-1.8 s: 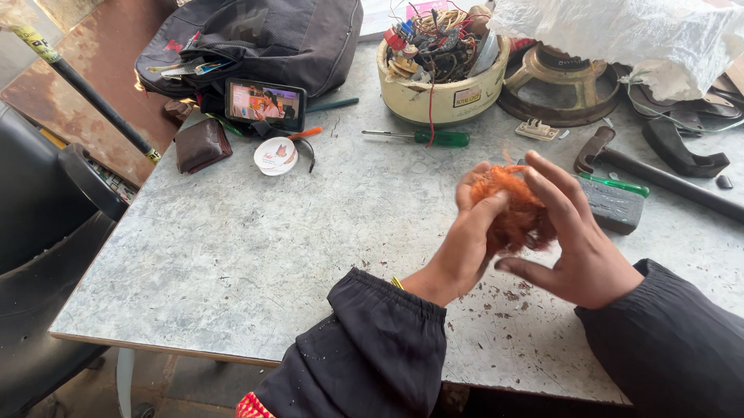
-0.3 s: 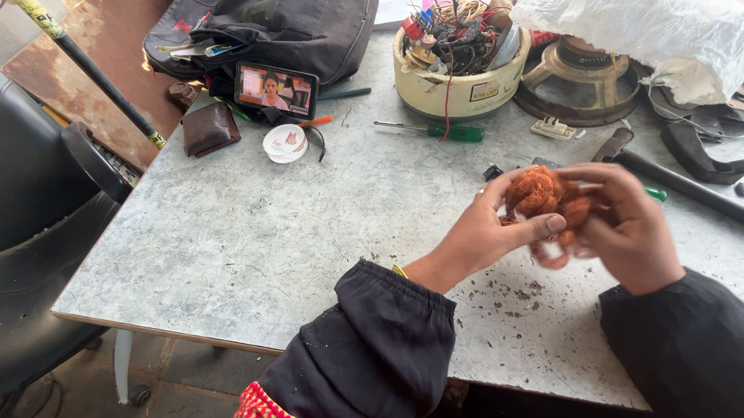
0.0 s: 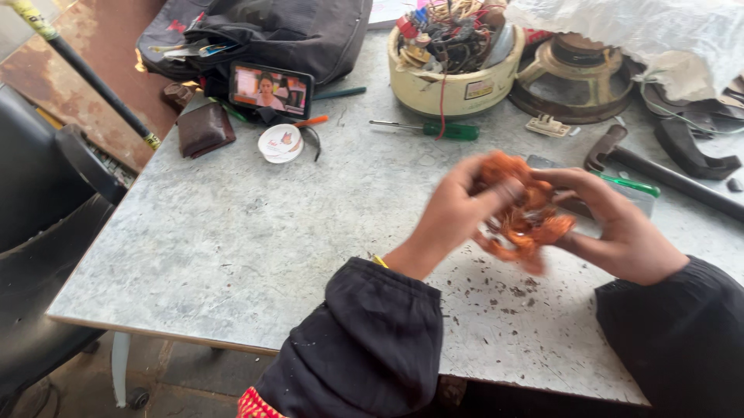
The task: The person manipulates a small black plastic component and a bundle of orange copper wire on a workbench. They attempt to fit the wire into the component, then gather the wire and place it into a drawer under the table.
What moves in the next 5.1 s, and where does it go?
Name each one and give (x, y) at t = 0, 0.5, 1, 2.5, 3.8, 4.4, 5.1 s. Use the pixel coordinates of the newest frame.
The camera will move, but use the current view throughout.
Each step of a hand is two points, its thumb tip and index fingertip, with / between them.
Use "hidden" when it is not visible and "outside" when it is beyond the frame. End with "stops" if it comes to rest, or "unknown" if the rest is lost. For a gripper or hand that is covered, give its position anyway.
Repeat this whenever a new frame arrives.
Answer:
orange copper wire bundle: (518, 211) (433, 177) (509, 225) (468, 235) (472, 243) (496, 234) (504, 244)
small black plastic component: (480, 170) (480, 170) hidden (531, 195) (538, 188) (585, 177) (585, 177)
left hand: (513, 184)/(516, 167) (408, 120)/(415, 111) (519, 191)/(520, 161) (501, 193)/(502, 177) (515, 203)/(510, 198) (524, 230)/(524, 206) (480, 177)/(492, 161)
right hand: (552, 232)/(539, 173) (545, 201)/(529, 166) (530, 199)/(518, 154) (547, 197)/(530, 183) (549, 196)/(547, 183) (509, 248)/(519, 167) (531, 224)/(512, 197)

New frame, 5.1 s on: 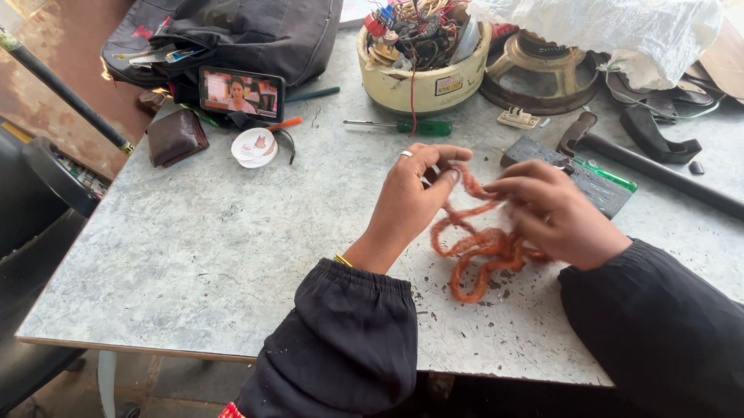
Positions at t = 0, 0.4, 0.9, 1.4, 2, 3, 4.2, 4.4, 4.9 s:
orange copper wire bundle: (482, 238) (458, 240) (478, 198) (457, 183) (537, 197) (514, 197) (530, 196) (530, 197) (478, 186)
left hand: (455, 173)/(466, 156) (470, 175)/(470, 162) (468, 167)/(473, 151) (434, 158)/(439, 141) (525, 214)/(538, 180) (503, 199)/(503, 181) (517, 197)/(532, 174) (518, 204)/(522, 180) (487, 182)/(496, 169)
right hand: (509, 218)/(489, 191) (493, 219)/(474, 208) (476, 238)/(497, 150) (478, 237)/(474, 205) (567, 159)/(566, 157) (500, 239)/(488, 227) (560, 164)/(555, 160) (551, 172)/(547, 163) (561, 169)/(541, 176)

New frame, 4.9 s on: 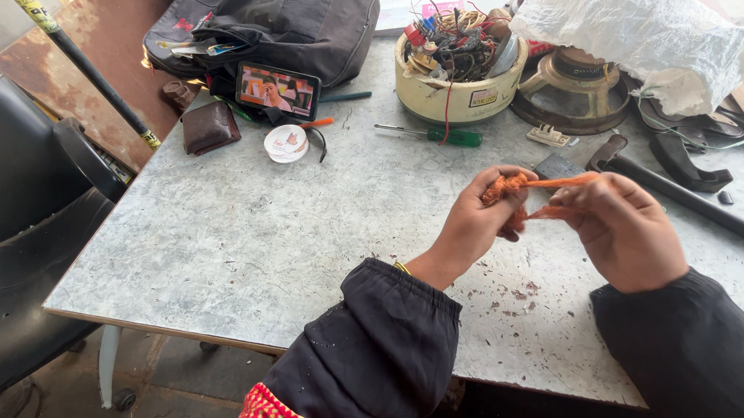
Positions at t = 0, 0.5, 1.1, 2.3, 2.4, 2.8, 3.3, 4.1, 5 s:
orange copper wire bundle: (514, 197) (554, 230) (539, 201) (542, 206) (544, 208) (525, 179) (536, 200) (552, 215) hidden
left hand: (525, 194)/(533, 183) (574, 224)/(569, 243) (538, 222)/(520, 158) (542, 229)/(529, 172) (541, 229)/(530, 171) (507, 183)/(511, 165) (525, 205)/(526, 178) (552, 214)/(510, 149) (549, 230)/(526, 192)
right hand: (601, 188)/(580, 193) (675, 154)/(640, 163) (571, 212)/(563, 145) (534, 242)/(538, 192) (537, 240)/(536, 194) (569, 216)/(568, 208) (522, 247)/(546, 168) (539, 227)/(552, 203) outside

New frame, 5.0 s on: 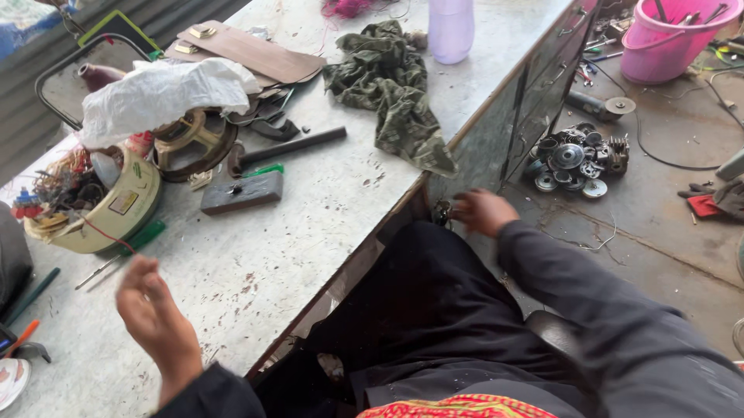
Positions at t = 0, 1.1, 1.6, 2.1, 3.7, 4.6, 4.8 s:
orange copper wire bundle: hidden (733, 159) (566, 223) (518, 218) hidden hidden (293, 196)
wooden cabinet door: (479, 151) (600, 154) stops
right hand: (457, 216)/(455, 200) (717, 135)/(710, 139) (570, 181)/(554, 206) (531, 225)/(516, 204) (406, 170)/(407, 174) (271, 199)/(266, 197) (297, 194)/(297, 191)

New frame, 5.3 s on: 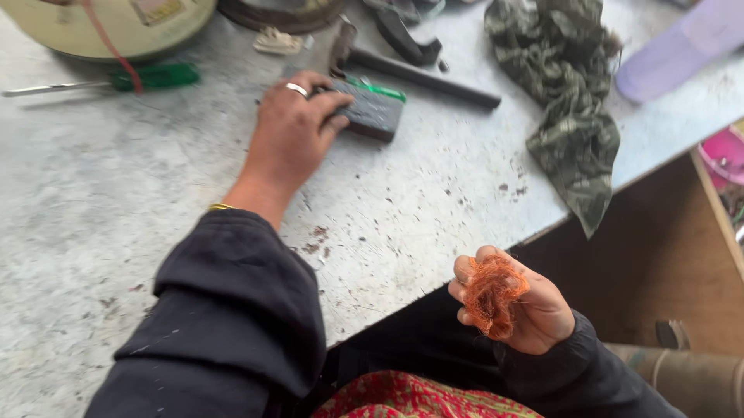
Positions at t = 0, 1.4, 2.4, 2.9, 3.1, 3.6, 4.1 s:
small black plastic component: hidden (351, 70) (340, 80) (340, 80) (331, 78) (342, 87) (351, 94)
wooden cabinet door: (657, 261) (657, 261) (657, 261) (657, 261) (642, 250) (614, 229) (583, 239)
left hand: (345, 121)/(347, 101) (353, 109)/(362, 86) (305, 78)/(295, 60) (317, 87)/(308, 64) (312, 98)/(315, 79) (327, 107)/(331, 91) (354, 103)/(351, 86)
right hand: (509, 275)/(486, 269) (487, 296)/(487, 294) (526, 252)/(519, 264) (659, 203)/(676, 192) unknown

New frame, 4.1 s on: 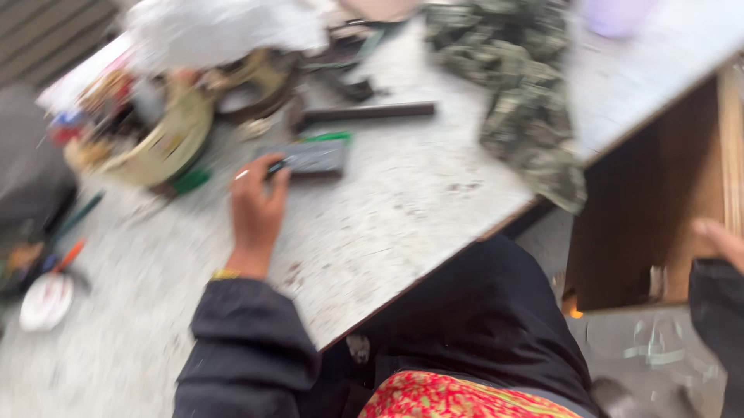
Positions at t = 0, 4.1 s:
wooden cabinet door: (657, 209) outside
right hand: (698, 216)/(713, 194) (623, 177)/(619, 179)

